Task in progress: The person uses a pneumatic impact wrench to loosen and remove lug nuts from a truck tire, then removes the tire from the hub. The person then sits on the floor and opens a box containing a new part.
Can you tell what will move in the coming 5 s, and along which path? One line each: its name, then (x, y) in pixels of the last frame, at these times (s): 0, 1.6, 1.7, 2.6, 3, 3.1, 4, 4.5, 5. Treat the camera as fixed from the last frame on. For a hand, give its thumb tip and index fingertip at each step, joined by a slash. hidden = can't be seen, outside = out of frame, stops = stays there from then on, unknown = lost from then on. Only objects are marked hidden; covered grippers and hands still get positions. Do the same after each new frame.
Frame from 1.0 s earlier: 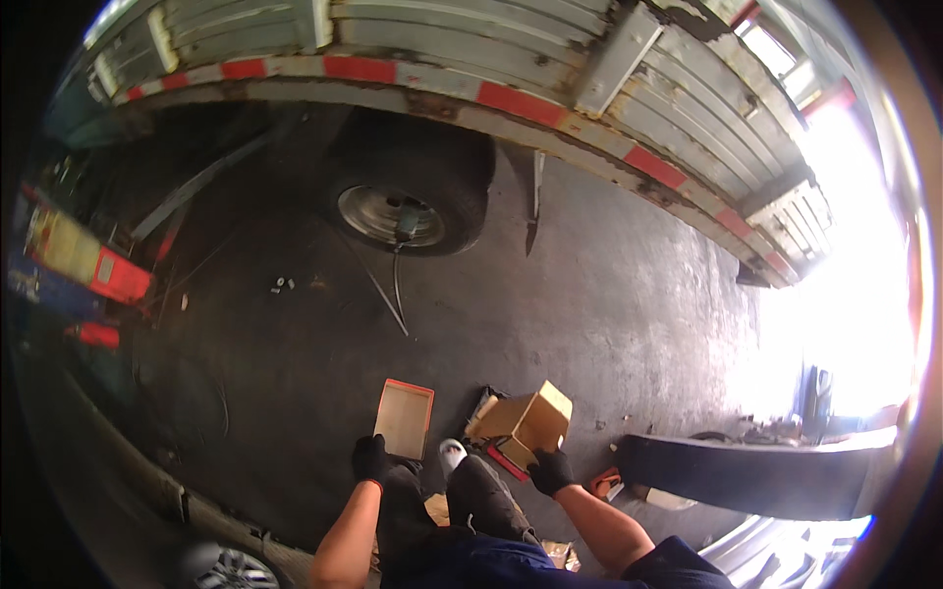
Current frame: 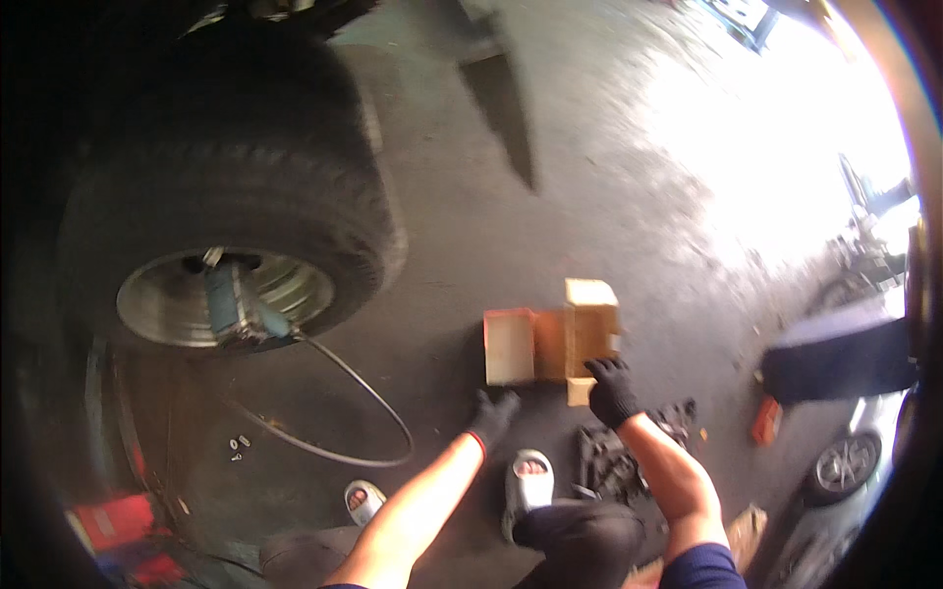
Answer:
open brown cardboard box: (584, 342) (551, 360) stops
left hand: (514, 397)/(506, 400) (276, 322)/(219, 292) (280, 322)/(223, 290) (278, 332)/(222, 299) (280, 335)/(210, 304) (278, 337)/(209, 305) (232, 334)/(209, 290) (242, 335)/(211, 289) (244, 327)/(203, 290)
right hand: (596, 381)/(586, 366) (308, 339)/(323, 286) (308, 341)/(321, 289) (309, 350)/(321, 308) (287, 340)/(294, 303) (284, 335)/(290, 298) (268, 313)/(274, 282) stops

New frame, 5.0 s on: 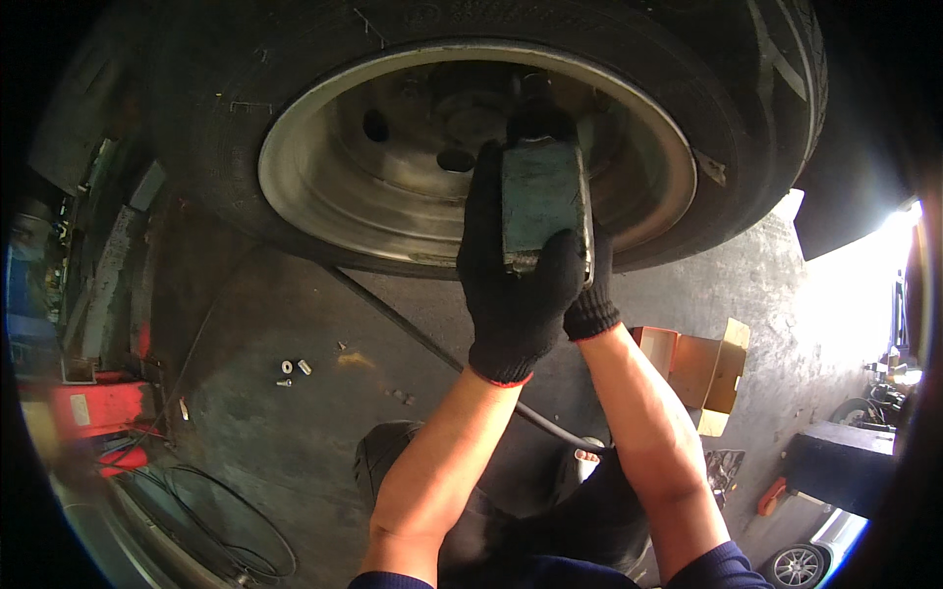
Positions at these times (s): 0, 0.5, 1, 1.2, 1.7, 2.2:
left hand: (567, 238)/(485, 150) (584, 240)/(499, 144) (583, 240)/(504, 139) (582, 239)/(504, 141) (571, 237)/(496, 143) (561, 232)/(492, 141)

